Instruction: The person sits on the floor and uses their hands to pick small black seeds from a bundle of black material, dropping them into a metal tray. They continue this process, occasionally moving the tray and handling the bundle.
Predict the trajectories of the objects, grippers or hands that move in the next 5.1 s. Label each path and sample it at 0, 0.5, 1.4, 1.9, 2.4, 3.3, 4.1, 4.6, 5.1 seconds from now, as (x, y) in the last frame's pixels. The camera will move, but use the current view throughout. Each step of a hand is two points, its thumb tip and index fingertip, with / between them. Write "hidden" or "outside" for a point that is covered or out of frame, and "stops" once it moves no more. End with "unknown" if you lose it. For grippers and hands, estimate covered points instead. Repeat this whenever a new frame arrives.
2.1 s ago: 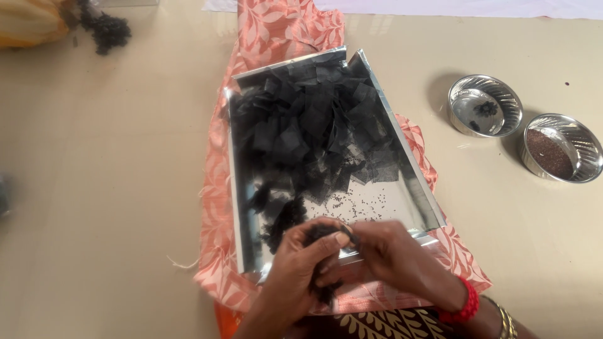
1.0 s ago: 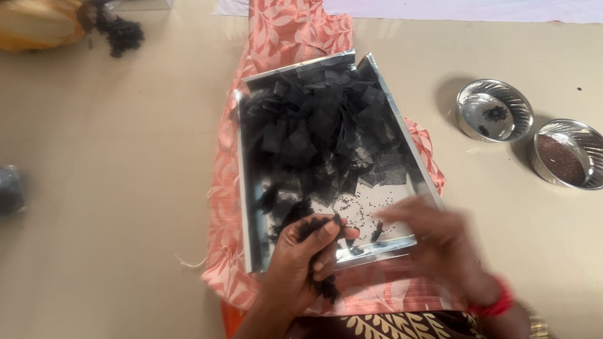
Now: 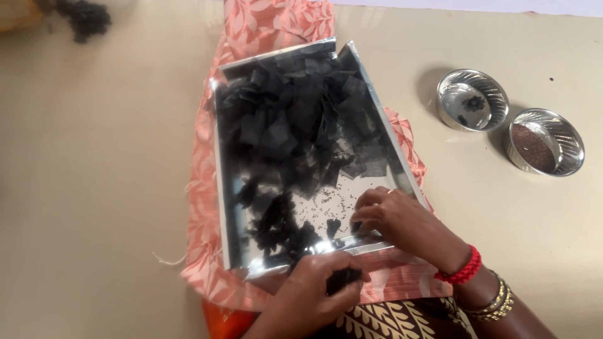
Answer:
black fabric garland bundle: (341, 279) (306, 238) (304, 234) (310, 234) (314, 240) (304, 232) (296, 236) (296, 233) (284, 236)
small folded black fabric piece: (356, 227) (322, 223) hidden hidden hidden hidden hidden hidden hidden
left hand: (360, 286)/(363, 281) (333, 232)/(336, 227) (324, 230)/(330, 231) (332, 235)/(331, 239) (336, 241)/(340, 239) (319, 231)/(326, 228) (323, 232)/(320, 228) (314, 227)/(321, 228) (307, 238)/(307, 235)
right hand: (361, 233)/(351, 226) (350, 228)/(347, 222) (355, 232)/(346, 245) (366, 213)/(355, 208) (340, 251)/(330, 241) (362, 254)/(332, 243) (353, 279)/(341, 276) (345, 250)/(319, 223) (470, 218)/(459, 221)

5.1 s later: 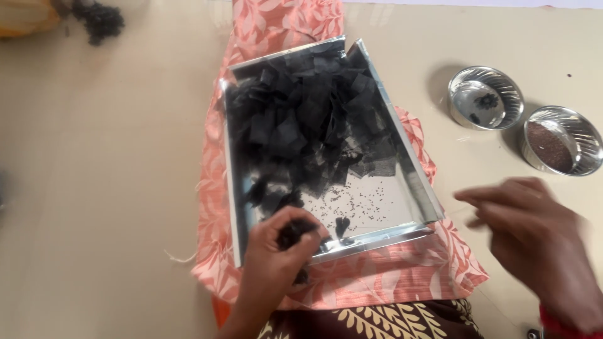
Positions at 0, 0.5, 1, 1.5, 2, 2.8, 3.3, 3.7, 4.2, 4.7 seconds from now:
black fabric garland bundle: (296, 233) (349, 299) (313, 229) (311, 225) (308, 225) (310, 227) (316, 229) (324, 236) (322, 232) (316, 225)
left hand: (320, 235)/(319, 232) (367, 318)/(369, 304) (336, 222)/(342, 216) (334, 220)/(338, 223) (332, 225)/(332, 229) (331, 225)/(335, 223) (339, 231)/(339, 231) (344, 240)/(348, 240) (347, 231)/(345, 230) (331, 220)/(338, 218)
right hand: (490, 219)/(478, 222) (351, 230)/(344, 224) (357, 217)/(348, 211) (352, 234)/(343, 213) (372, 220)/(360, 223) (359, 236)/(347, 244) (372, 202)/(362, 206) (344, 260)/(338, 234) (379, 202)/(373, 182) (365, 257)/(355, 225)

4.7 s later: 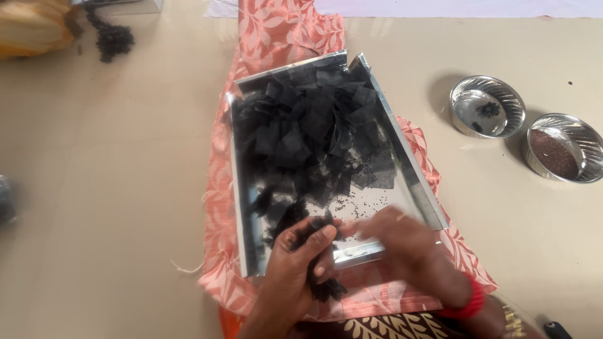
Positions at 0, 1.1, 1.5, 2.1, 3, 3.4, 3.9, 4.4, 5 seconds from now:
black fabric garland bundle: (314, 234) (312, 242) (306, 240) (304, 241) (355, 296) (303, 230) (310, 226) (307, 230) (300, 229)
small folded black fabric piece: (340, 226) (340, 226) (340, 226) (340, 226) (344, 229) (345, 215) (335, 214) hidden hidden
left hand: (328, 229)/(335, 226) (338, 241)/(335, 230) (330, 233)/(334, 235) (325, 243)/(332, 240) (374, 308)/(373, 299) (327, 226)/(330, 227) (332, 224)/(335, 227) (329, 227)/(331, 233) (325, 223)/(327, 220)
right hand: (363, 265)/(351, 233) (357, 230)/(336, 206) (349, 247)/(335, 204) (381, 248)/(354, 231) (348, 229)/(336, 225) (351, 216)/(343, 216) (344, 225)/(336, 218) (347, 237)/(335, 220) (355, 270)/(346, 275)

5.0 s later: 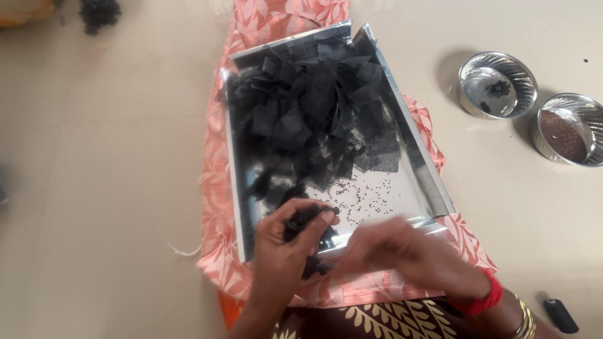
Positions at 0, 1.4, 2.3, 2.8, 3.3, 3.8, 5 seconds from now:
black fabric garland bundle: (303, 221) (318, 225) (309, 217) (296, 225) (304, 225) (302, 223) (245, 222)
left hand: (329, 216)/(331, 213) (344, 230)/(349, 228) (323, 215)/(322, 221) (326, 220)/(329, 214) (333, 225)/(323, 220) (320, 221)/(325, 223) (282, 223)/(277, 215)
right hand: (360, 265)/(351, 270) (357, 259)/(343, 258) (360, 226)/(339, 197) (502, 178)/(480, 191) (376, 259)/(362, 255) (352, 233)/(328, 215) (415, 179)/(424, 148)

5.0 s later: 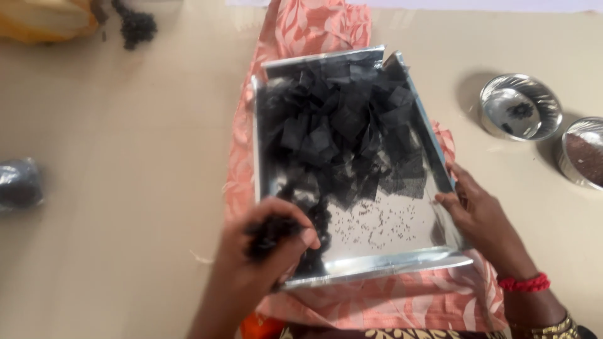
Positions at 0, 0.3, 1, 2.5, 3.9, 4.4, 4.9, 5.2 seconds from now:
black fabric garland bundle: (273, 234) (277, 217) (256, 242) (302, 242) (376, 258) (374, 257) (366, 227) (377, 233)
metal tray of black fabric squares: (349, 168) (354, 165) (343, 163) (361, 161) (355, 174) stops
steel bowl with black bits: (520, 107) (520, 107) (520, 107) (520, 107) (509, 185) (510, 200) stops
small folded black fabric piece: (508, 128) (508, 128) (508, 128) (508, 128) (508, 128) (518, 200) hidden hidden
left hand: (309, 238)/(305, 229) (293, 210)/(288, 203) (271, 232)/(264, 227) (326, 237)/(322, 231) (390, 268)/(395, 249) (395, 258)/(394, 246) (392, 227)/(391, 233) (408, 239)/(408, 241)
right hand: (440, 197)/(449, 166) (446, 199)/(453, 167) (454, 209)/(466, 180) (447, 213)/(465, 180) (502, 230)/(499, 215) (504, 209)/(509, 202) (482, 200)/(469, 194) (426, 239)/(416, 230)

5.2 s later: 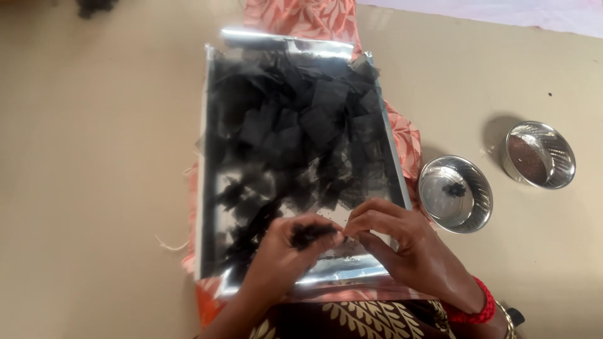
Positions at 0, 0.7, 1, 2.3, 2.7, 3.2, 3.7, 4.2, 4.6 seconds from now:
black fabric garland bundle: (310, 234) (293, 236) (288, 238) (305, 246) (317, 263) (312, 258) (304, 251) (321, 266) (319, 267)
left hand: (338, 240)/(341, 242) (322, 241)/(318, 249) (316, 245)/(316, 249) (331, 255)/(327, 253) (343, 275)/(345, 264) (337, 266)/(334, 266) (328, 262)/(322, 262) (340, 280)/(340, 275) (337, 273)/(338, 267)
right hand: (354, 241)/(345, 231) (342, 260)/(329, 218) (352, 241)/(336, 248) (360, 242)/(348, 251) (359, 250)/(345, 237) (373, 250)/(361, 248) (365, 259)/(354, 266) (351, 268)/(338, 258) (363, 249)/(350, 246)

